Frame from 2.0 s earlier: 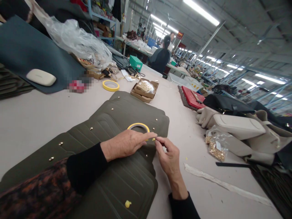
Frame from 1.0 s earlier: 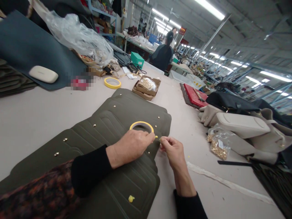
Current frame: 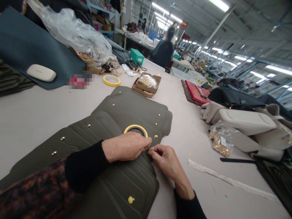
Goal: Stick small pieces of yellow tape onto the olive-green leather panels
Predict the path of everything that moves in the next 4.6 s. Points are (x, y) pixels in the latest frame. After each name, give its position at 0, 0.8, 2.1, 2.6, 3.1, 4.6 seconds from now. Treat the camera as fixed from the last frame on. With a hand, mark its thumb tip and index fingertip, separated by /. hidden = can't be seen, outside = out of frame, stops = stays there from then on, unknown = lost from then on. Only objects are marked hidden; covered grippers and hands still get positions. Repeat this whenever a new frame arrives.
yellow tape roll: (136, 133) (135, 132) (143, 130) (140, 128) (140, 129) (134, 125)
left hand: (143, 148)/(144, 149) (142, 146)/(143, 148) (149, 144)/(157, 136) unknown
right hand: (152, 153)/(150, 157) (150, 153)/(147, 157) (158, 143)/(158, 132) (154, 145)/(150, 143) (156, 141)/(153, 140) (149, 149)/(144, 150)

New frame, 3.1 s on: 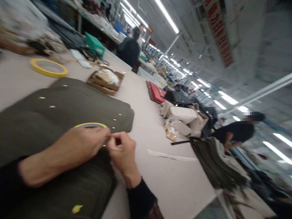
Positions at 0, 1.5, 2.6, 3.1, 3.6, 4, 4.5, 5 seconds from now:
yellow tape roll: (91, 131) (85, 127) (98, 130) (92, 128) (88, 129) (87, 129) (85, 126) (95, 129)
left hand: (107, 136)/(105, 142) (93, 137)/(98, 138) (107, 141)/(109, 139) (103, 137)/(103, 139) (98, 139)/(101, 141) (96, 140)/(100, 141) (99, 136)/(99, 137) (106, 140)/(114, 127)
right hand: (112, 140)/(108, 140) (105, 150)/(100, 153) (114, 140)/(110, 141) (116, 134)/(116, 136) (111, 136)/(109, 139) (115, 135)/(115, 132) (107, 144)/(105, 148) (111, 139)/(108, 136)

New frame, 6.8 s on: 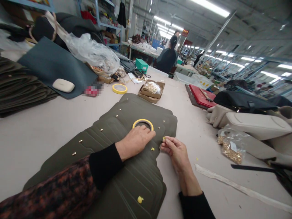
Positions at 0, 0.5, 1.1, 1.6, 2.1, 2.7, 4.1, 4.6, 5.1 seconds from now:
yellow tape roll: (143, 127) (142, 128) (142, 128) (142, 127) (148, 130) (148, 131) (141, 129) (140, 129) (140, 126)
left hand: (149, 137)/(150, 139) (149, 139)/(151, 139) (148, 139)/(150, 139) (149, 137)/(151, 137) (154, 137)/(158, 138) (154, 141)/(159, 135) (149, 139)/(150, 141) (148, 138)/(149, 140) (149, 134)/(150, 136)
right hand: (166, 140)/(164, 139) (157, 141)/(157, 142) (154, 142)/(152, 142) (154, 144)/(152, 145) (161, 142)/(158, 138) (161, 142)/(157, 142) (158, 136)/(157, 138) (161, 138)/(160, 139) (158, 137)/(157, 138)

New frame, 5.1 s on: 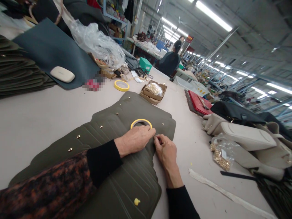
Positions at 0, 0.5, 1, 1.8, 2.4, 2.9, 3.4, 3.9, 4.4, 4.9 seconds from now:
yellow tape roll: (141, 127) (148, 131) (147, 131) (142, 131) (141, 131) (145, 130) (150, 129) (149, 131) (149, 131) (145, 130)
left hand: (150, 136)/(150, 137) (156, 142)/(165, 132) (156, 142)/(156, 142) (148, 143)/(149, 145) (147, 141)/(149, 144) unknown
right hand: (157, 139)/(155, 140) (162, 144)/(160, 139) (161, 145)/(158, 144) (160, 140)/(158, 142) (162, 141)/(160, 142) (159, 139)/(158, 139) (160, 141)/(158, 141) (166, 142)/(164, 137) (162, 145)/(158, 144) (165, 135)/(164, 136)

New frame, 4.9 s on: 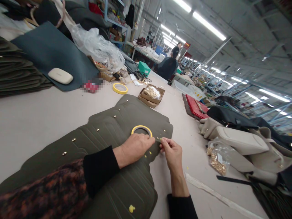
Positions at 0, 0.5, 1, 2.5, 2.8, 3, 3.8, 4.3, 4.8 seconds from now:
yellow tape roll: (142, 133) (141, 135) (141, 133) hidden (151, 137) (141, 128) (142, 131) stops

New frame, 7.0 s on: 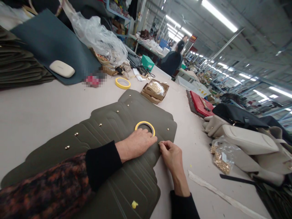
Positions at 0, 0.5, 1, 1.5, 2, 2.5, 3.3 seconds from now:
yellow tape roll: (145, 130) (144, 129) (149, 130) (150, 134) (149, 132) (146, 132) (146, 132)
left hand: (151, 141)/(151, 143) (150, 141)/(151, 143) (156, 141)/(156, 143) (158, 145)/(166, 134) (157, 141)/(157, 143) (152, 143)/(153, 146) (149, 144)/(151, 146)
right hand: (161, 143)/(159, 145) (165, 144)/(162, 144) (159, 148)/(157, 153) (163, 146)/(159, 143) (163, 144)/(161, 144) (165, 142)/(164, 144) (164, 145)/(162, 146)

